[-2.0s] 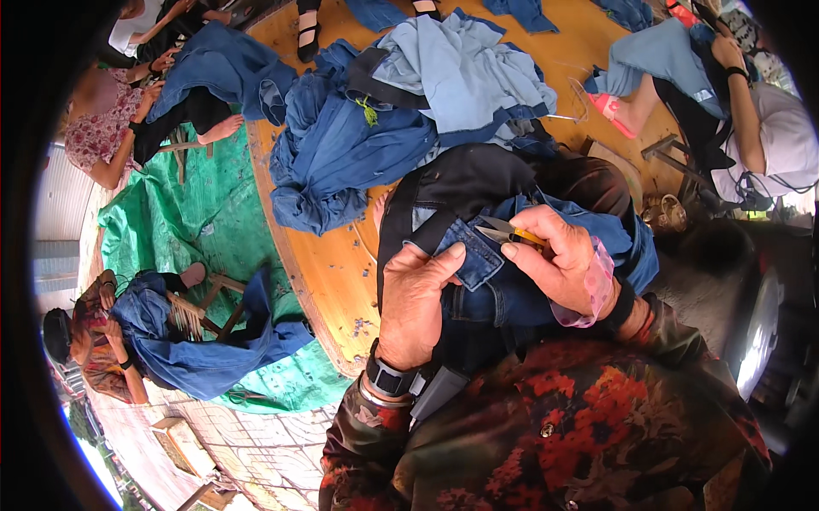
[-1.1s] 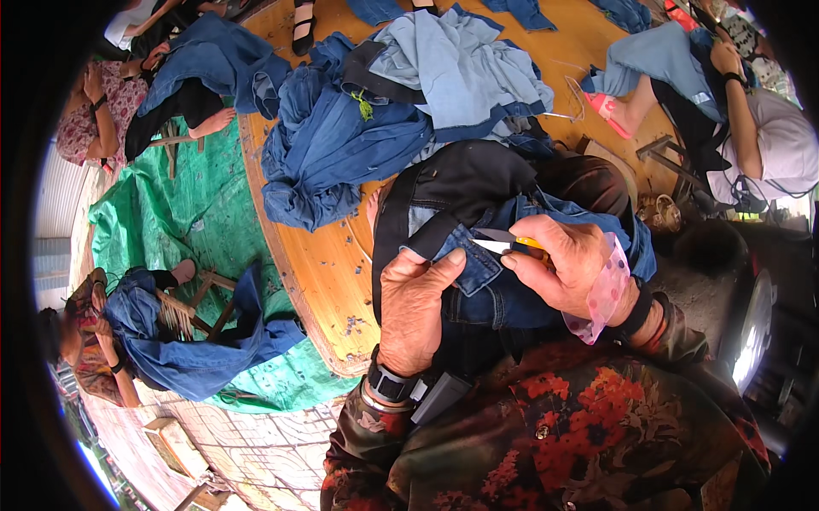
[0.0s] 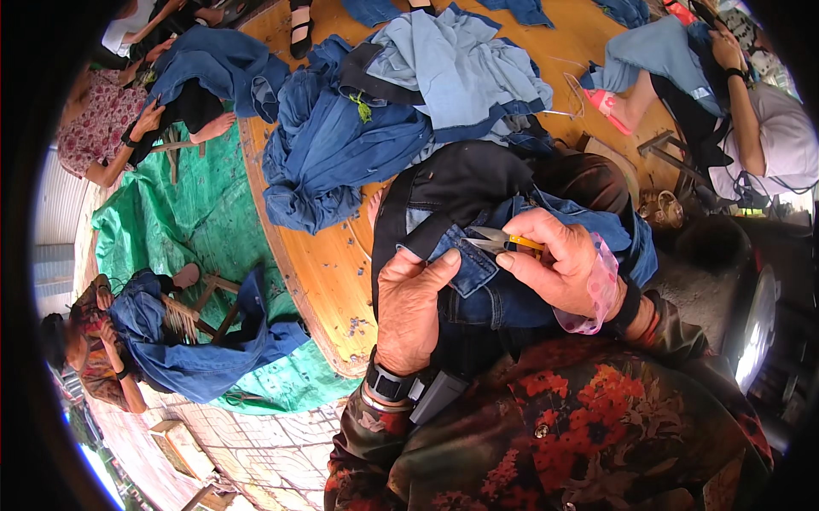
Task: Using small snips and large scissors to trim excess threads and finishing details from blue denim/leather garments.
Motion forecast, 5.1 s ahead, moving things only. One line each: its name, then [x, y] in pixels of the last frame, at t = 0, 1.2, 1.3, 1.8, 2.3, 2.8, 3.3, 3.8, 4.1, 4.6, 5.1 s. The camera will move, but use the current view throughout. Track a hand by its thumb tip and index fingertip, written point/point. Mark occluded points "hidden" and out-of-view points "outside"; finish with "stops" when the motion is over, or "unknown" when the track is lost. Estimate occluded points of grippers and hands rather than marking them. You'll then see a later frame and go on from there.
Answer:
yellow-handled thread snips: [508, 241] [506, 224] [505, 226] [520, 216] [523, 216] [522, 218] [522, 218] [523, 215] [538, 219] [501, 258] [488, 261]
blue jeans with black lining: [496, 261] [499, 264] [499, 264] [492, 261] [488, 262] [483, 261] [485, 261] [486, 260] [490, 262] [492, 248] [489, 236]
left hand: [455, 255]/[452, 228] [452, 252]/[449, 241] [448, 249]/[446, 241] [296, 297]/[300, 295] [439, 270]/[446, 273] [430, 274]/[435, 274] [430, 269]/[438, 273] [447, 279]/[446, 267] [461, 266]/[454, 263] [463, 266]/[459, 255] [465, 271]/[466, 256]
right hand: [504, 261]/[511, 238] [484, 259]/[504, 234] [484, 260]/[504, 235] [502, 248]/[521, 229] [504, 248]/[525, 228] [505, 250]/[523, 228] [504, 249]/[522, 228] [505, 245]/[525, 223] [517, 247]/[533, 231] [496, 281]/[505, 245] [486, 281]/[487, 243]

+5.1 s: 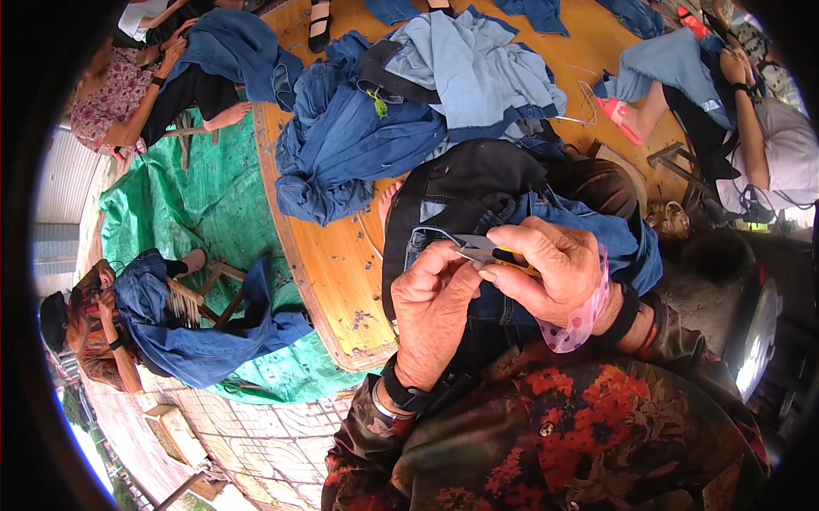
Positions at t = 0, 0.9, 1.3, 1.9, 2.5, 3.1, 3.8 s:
yellow-handled thread snips: [500, 254] [526, 229] [479, 277] [518, 241] [576, 227] [571, 224] [540, 227]
blue jeans with black lining: [502, 230] [492, 252] [491, 239] [486, 255] [525, 248] [535, 256] [530, 257]
left hand: [477, 263]/[478, 249] [389, 255]/[386, 246] [400, 239]/[399, 232] [406, 243]/[404, 232] [451, 267]/[467, 254] [482, 235]/[492, 209] [500, 227]/[499, 210]
right hand: [497, 274]/[500, 235] [519, 253]/[521, 222] [477, 298]/[476, 263] [505, 263]/[517, 226] [567, 243]/[572, 222] [564, 238]/[566, 223] [531, 245]/[542, 213]

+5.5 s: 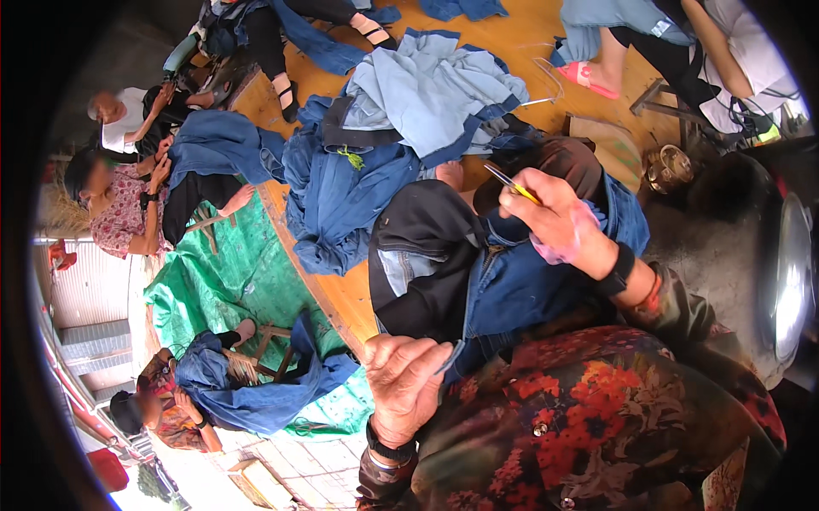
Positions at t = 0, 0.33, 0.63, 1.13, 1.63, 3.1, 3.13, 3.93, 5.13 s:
yellow-handled thread snips: [516, 188] [485, 184] [482, 180] [484, 195] [486, 175] [491, 206] [486, 213] [537, 309] [504, 347]
blue jeans with black lining: [493, 272] [482, 278] [476, 280] [477, 283] [480, 287] [480, 292] [479, 293] [476, 289] [465, 291]
left hand: [447, 361]/[444, 348] [478, 390]/[486, 374] [463, 390]/[473, 378] [452, 390]/[461, 380] [493, 410]/[511, 403] [444, 323]/[429, 320] [443, 323]/[429, 319] [426, 314]/[418, 297] [401, 351]/[402, 344]
right hand: [507, 200]/[513, 205] [470, 201]/[472, 204] [470, 206]/[473, 206] [474, 209]/[484, 216] [474, 192]/[474, 195] [492, 236]/[483, 216] [495, 241]/[483, 223] [514, 327]/[510, 309] [510, 329]/[499, 326]

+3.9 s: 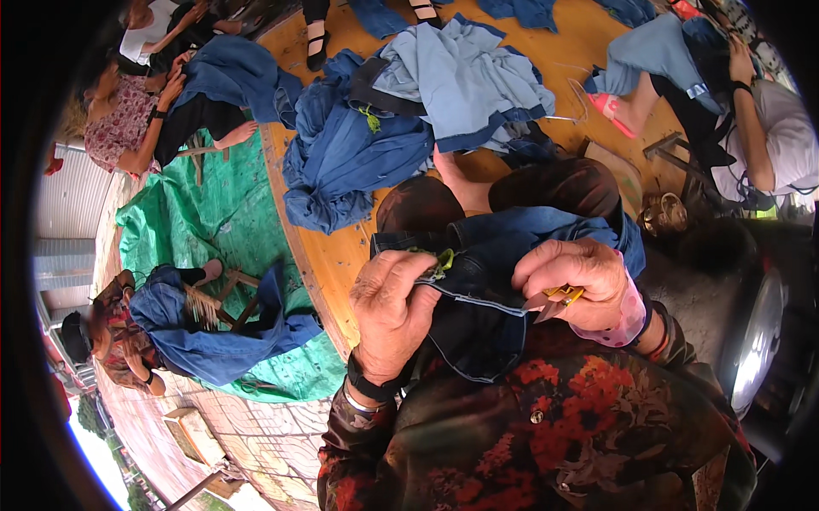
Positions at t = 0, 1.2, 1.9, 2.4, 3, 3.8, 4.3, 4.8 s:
yellow-handled thread snips: [558, 298] [513, 331] [523, 289] [503, 301] [512, 298] [522, 284] [501, 298] [493, 303]
left hand: [436, 284]/[436, 264] [407, 317]/[408, 310] [457, 312]/[462, 295] [461, 312]/[465, 286] [462, 314]/[465, 287] [460, 313]/[463, 285] [465, 322]/[465, 289] [464, 327]/[465, 290]
right hand: [531, 311]/[534, 293] [520, 314]/[515, 309] [519, 321]/[522, 279] [511, 318]/[509, 290] [518, 314]/[515, 292] [517, 303]/[518, 285] [503, 317]/[503, 291] [498, 319]/[494, 294]

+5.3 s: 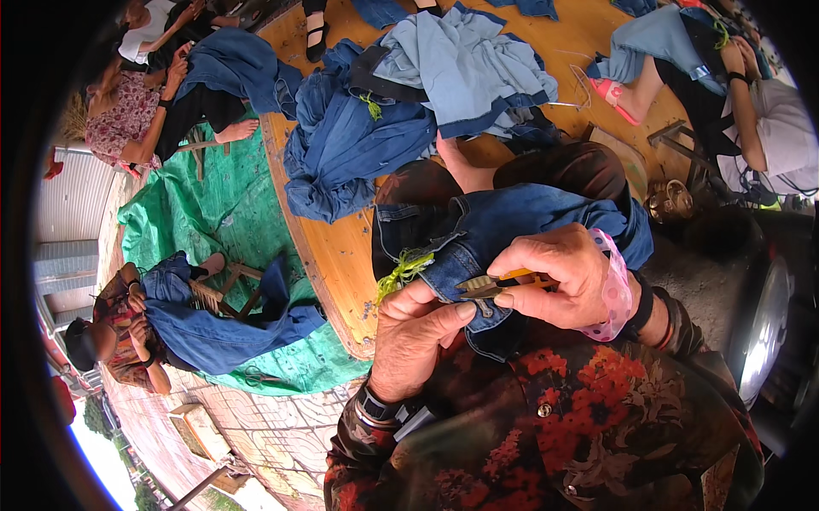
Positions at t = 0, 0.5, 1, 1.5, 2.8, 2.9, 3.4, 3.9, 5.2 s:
yellow-handled thread snips: [499, 282] [502, 282] [494, 291] [484, 295] [550, 228] [550, 224] [557, 200] [523, 235] [527, 235]
blue jeans with black lining: [493, 248] [491, 250] [490, 248] [488, 247] [496, 245] [504, 249] [512, 252] [513, 256] hidden
left hand: [470, 309]/[471, 270] [471, 307]/[470, 273] [471, 309]/[469, 290] [472, 309]/[468, 282] [402, 275]/[388, 247] [442, 262]/[419, 217] [481, 245]/[489, 230] [483, 253]/[490, 236] unknown
right hand: [507, 300]/[503, 277] [508, 292]/[508, 277] [508, 300]/[502, 277] [498, 304]/[484, 277] [521, 241]/[534, 241] [527, 236]/[535, 242] [535, 223]/[540, 232] [508, 247]/[515, 224] [525, 260]/[532, 229]

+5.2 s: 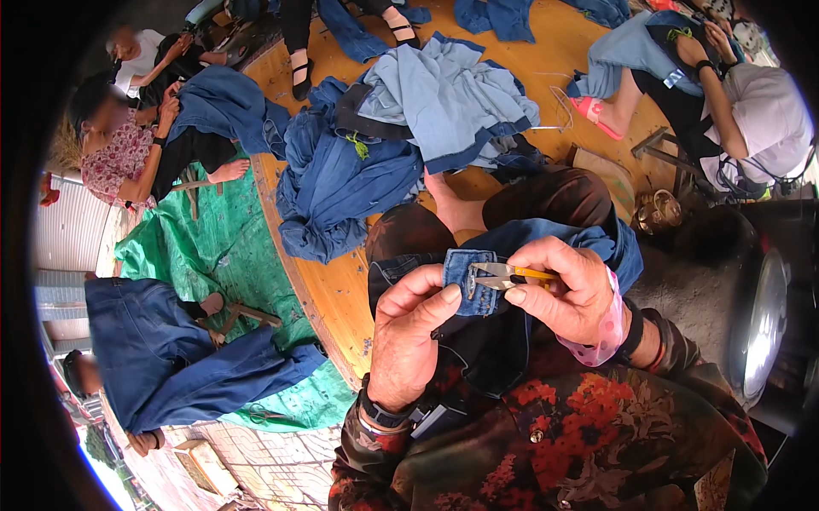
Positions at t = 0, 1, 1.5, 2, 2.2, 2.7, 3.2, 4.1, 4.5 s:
yellow-handled thread snips: [512, 275] [513, 274] [508, 287] [511, 278] [505, 284] [506, 286] [523, 268] [503, 292] [503, 293]

